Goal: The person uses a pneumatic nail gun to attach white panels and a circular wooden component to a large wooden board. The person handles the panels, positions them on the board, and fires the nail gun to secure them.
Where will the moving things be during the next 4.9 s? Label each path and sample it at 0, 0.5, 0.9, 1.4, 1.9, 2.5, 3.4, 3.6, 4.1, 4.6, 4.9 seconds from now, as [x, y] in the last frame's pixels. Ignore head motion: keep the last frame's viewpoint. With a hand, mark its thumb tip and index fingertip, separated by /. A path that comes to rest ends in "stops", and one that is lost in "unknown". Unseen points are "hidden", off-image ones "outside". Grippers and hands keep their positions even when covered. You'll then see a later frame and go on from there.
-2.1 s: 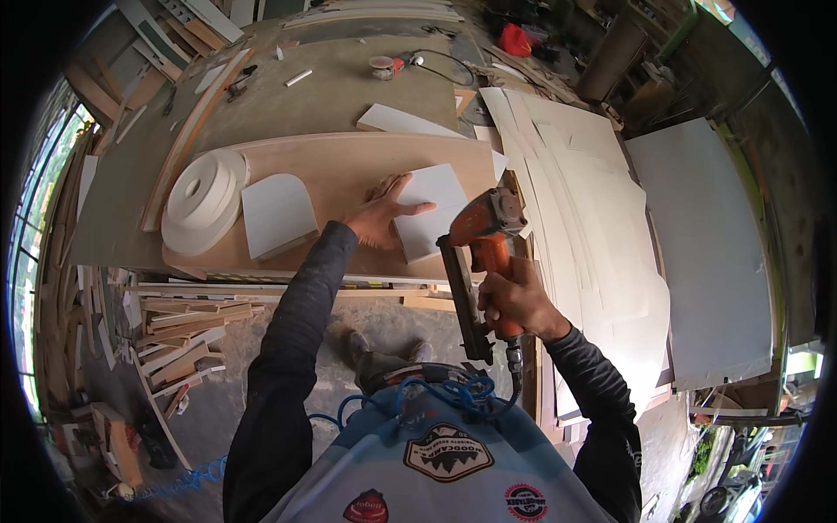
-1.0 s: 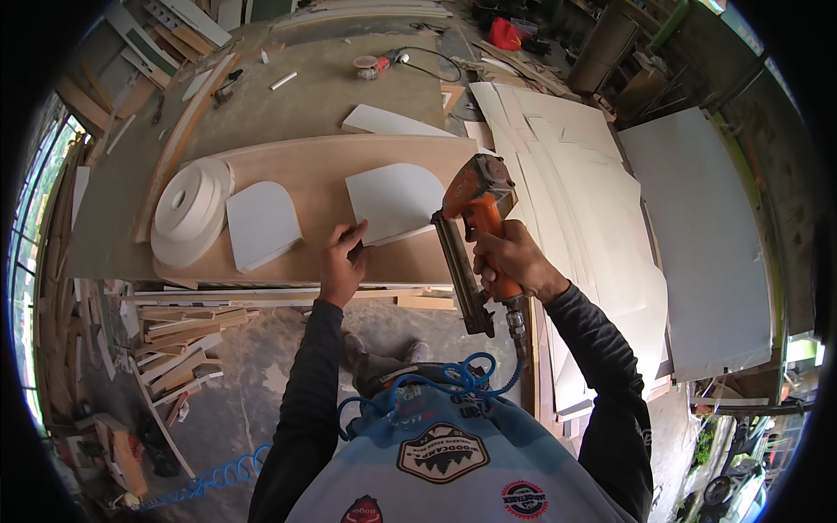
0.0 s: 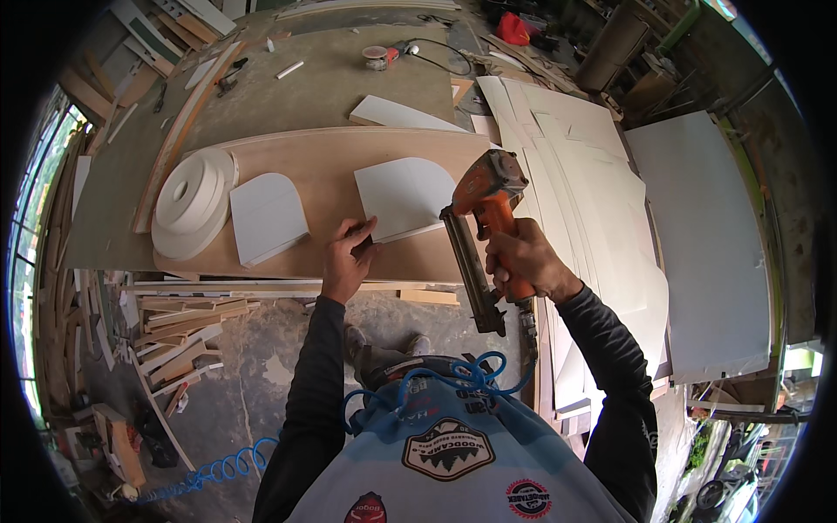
orange pneumatic nail gun: [487, 222] [474, 222] [455, 225] [453, 226] [436, 227] [421, 228] [535, 262] [531, 266] [393, 298] [274, 348] [234, 345]
white rounded-corner panel: [403, 197] [401, 198] [395, 197] [395, 198] [390, 195] [385, 190] [424, 187] [393, 166] stops
left hand: [377, 247]/[377, 218] [379, 247]/[378, 217] [370, 248]/[379, 218] [362, 243]/[375, 215] [361, 243]/[376, 215] [358, 246]/[379, 215] [407, 242]/[399, 169] [417, 207]/[364, 170] [367, 393]/[337, 331] [271, 417]/[235, 395] [211, 434]/[199, 423]
right hand: [491, 244]/[484, 240] [478, 242]/[478, 256] [460, 249]/[458, 258] [459, 250]/[458, 261] [442, 254]/[443, 266] [431, 258]/[432, 265] [537, 285]/[530, 281] [538, 291]/[522, 264] [394, 338]/[376, 306] [279, 375]/[268, 346] [243, 369]/[234, 343]

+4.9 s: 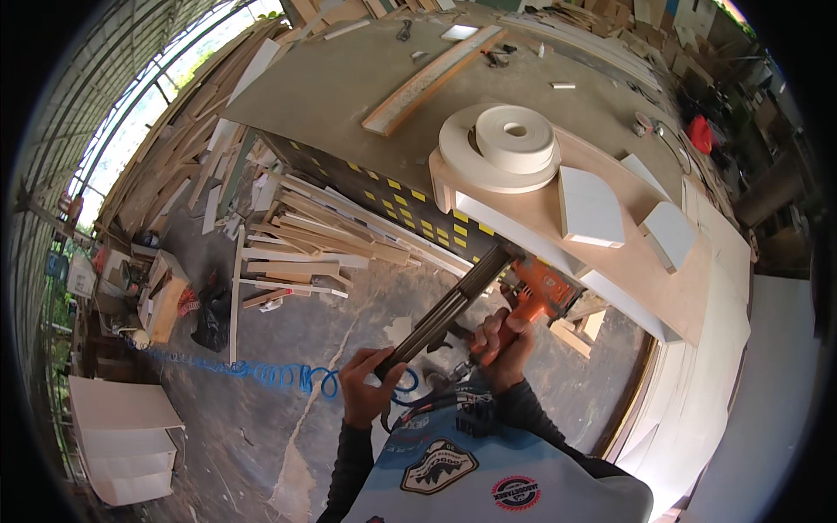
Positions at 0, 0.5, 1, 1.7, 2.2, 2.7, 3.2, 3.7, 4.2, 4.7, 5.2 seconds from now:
orange pneumatic nail gun: [513, 294] [468, 224] [375, 174] [346, 209] [420, 254] [446, 295] [466, 311] [501, 382] [520, 401] [555, 382] [572, 359]
strip of nails: hidden hidden hidden [316, 256] [428, 179] [416, 175] [431, 203] [510, 306] [534, 351] hidden hidden
left hand: [401, 366]/[389, 348] [415, 206]/[425, 216] [334, 188]/[357, 182] [301, 252]/[310, 250] [426, 182]/[430, 172] [418, 180]/[420, 174] [435, 211]/[444, 207] [511, 316]/[515, 308] [542, 356]/[548, 352] [567, 352]/[576, 348] [522, 347]/[530, 331]
right hand: [511, 320]/[499, 291] [464, 255]/[452, 228] [376, 191]/[367, 182] [355, 220]/[357, 208] [391, 267]/[406, 261] [427, 285]/[452, 289] [447, 310]/[467, 304] [472, 379]/[499, 365] [491, 389]/[517, 375] [535, 377]/[544, 359] [569, 363]/[570, 347]

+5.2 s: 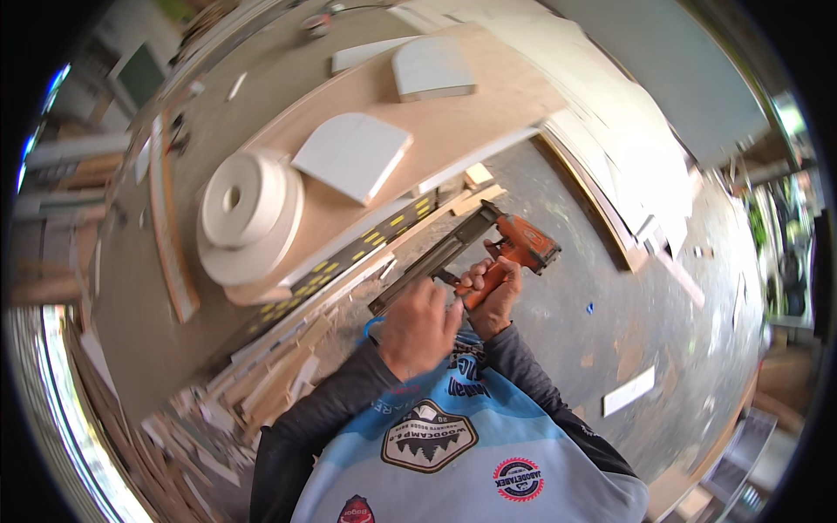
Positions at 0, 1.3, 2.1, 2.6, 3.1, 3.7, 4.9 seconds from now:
orange pneumatic nail gun: [500, 251] [530, 231] [538, 237] [573, 191] [572, 157] [559, 172] [559, 173]
white rounded-corner panel: [433, 68] [433, 68] [433, 68] [433, 68] [438, 77] [479, 112] [478, 112]
left hand: [457, 309]/[446, 288] [404, 355]/[401, 337] [370, 288]/[404, 261] [367, 194]/[366, 193] [461, 84]/[404, 55] [491, 122]/[442, 82] [489, 112]/[435, 82]
right hand: [501, 258]/[487, 244] [546, 237]/[515, 222] [552, 253]/[518, 235] [582, 206]/[554, 189] [589, 167]/[562, 159] [573, 180]/[548, 182] [573, 185]/[549, 186]

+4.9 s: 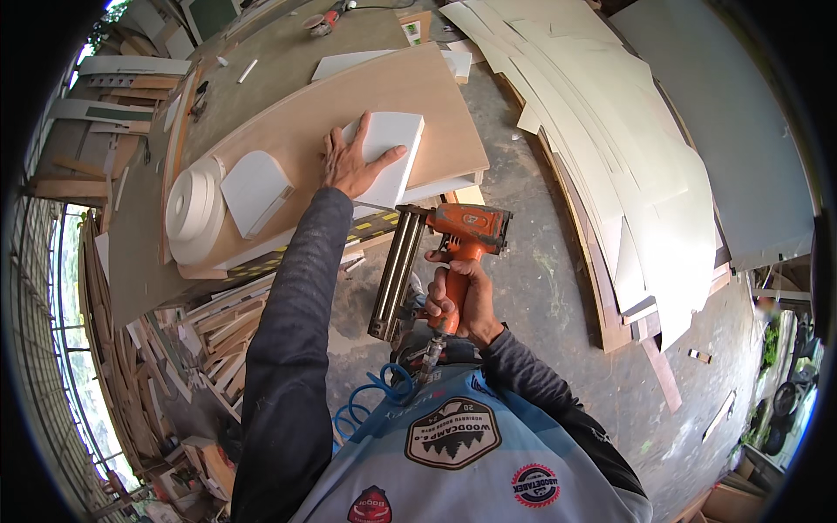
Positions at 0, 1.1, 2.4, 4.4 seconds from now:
orange pneumatic nail gun: [447, 246] [446, 245] [487, 250] [488, 182]
white rounded-corner panel: [383, 157] [382, 157] [350, 147] [338, 141]
left hand: [403, 156]/[364, 114] [402, 156]/[363, 114] [365, 112]/[323, 107] [329, 131]/[324, 92]
right hand: [458, 264]/[431, 257] [456, 263]/[430, 256] [495, 261]/[474, 253] [494, 210]/[472, 187]

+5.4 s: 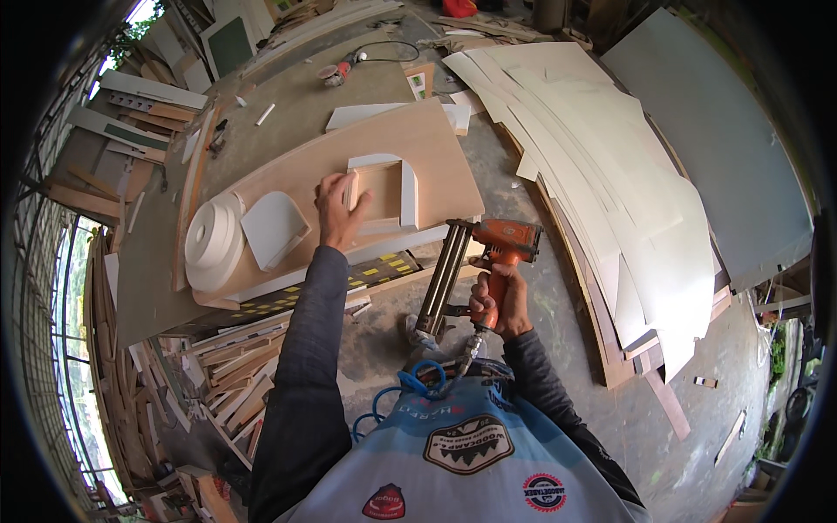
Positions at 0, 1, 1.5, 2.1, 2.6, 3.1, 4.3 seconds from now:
orange pneumatic nail gun: [487, 256] [504, 260] [505, 259] [512, 269] [507, 268] [507, 267] [368, 292]
white rounded-corner panel: [382, 194] [345, 174] [358, 173] [382, 173] stops
white rounded-corner panel: [276, 229] [276, 229] [276, 229] [275, 229] [282, 224] [302, 219] [296, 264]
left hand: [371, 194]/[357, 177] [290, 180]/[303, 172] [307, 173]/[317, 168] [277, 216]/[257, 204] [304, 208]/[261, 195] [311, 226]/[285, 184] [313, 293]/[278, 231]
right hand: [498, 266]/[475, 260] [515, 267]/[493, 260] [514, 269]/[492, 261] [524, 278]/[501, 267] [518, 282]/[495, 272] [517, 278]/[494, 266] [364, 312]/[354, 299]

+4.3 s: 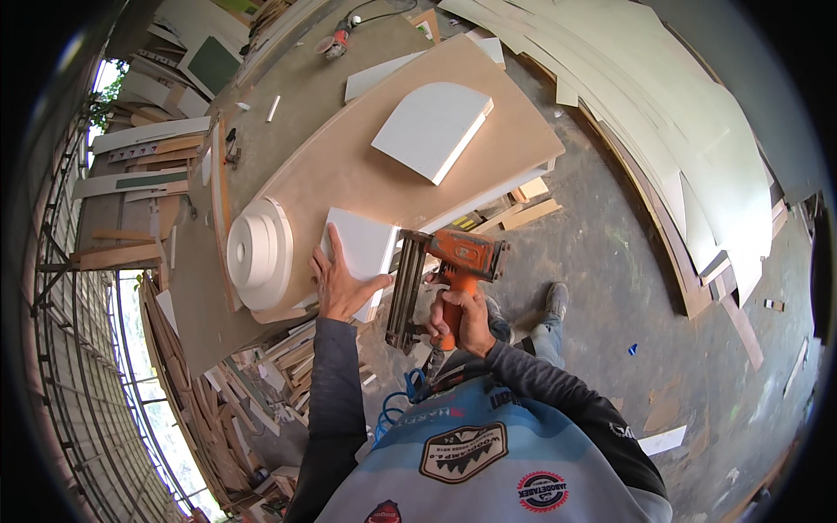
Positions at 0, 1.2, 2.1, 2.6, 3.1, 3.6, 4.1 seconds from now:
orange pneumatic nail gun: [447, 268] [442, 267] [442, 265] [442, 265] [448, 265] [527, 274] [532, 304]
white rounded-corner panel: [358, 259] [356, 259] [355, 258] [357, 258] [358, 254] [332, 207] [333, 204]
left hand: [383, 281]/[326, 225] [379, 281]/[325, 225] [380, 280]/[324, 225] [381, 278]/[325, 224] [382, 277]/[324, 225] [351, 221]/[294, 187] [528, 352]/[505, 325]
right hand: [448, 293]/[433, 279] [444, 293]/[429, 281] [445, 291]/[425, 279] [446, 290]/[427, 278] [452, 289]/[433, 279] [530, 278]/[512, 270] [521, 302]/[518, 305]

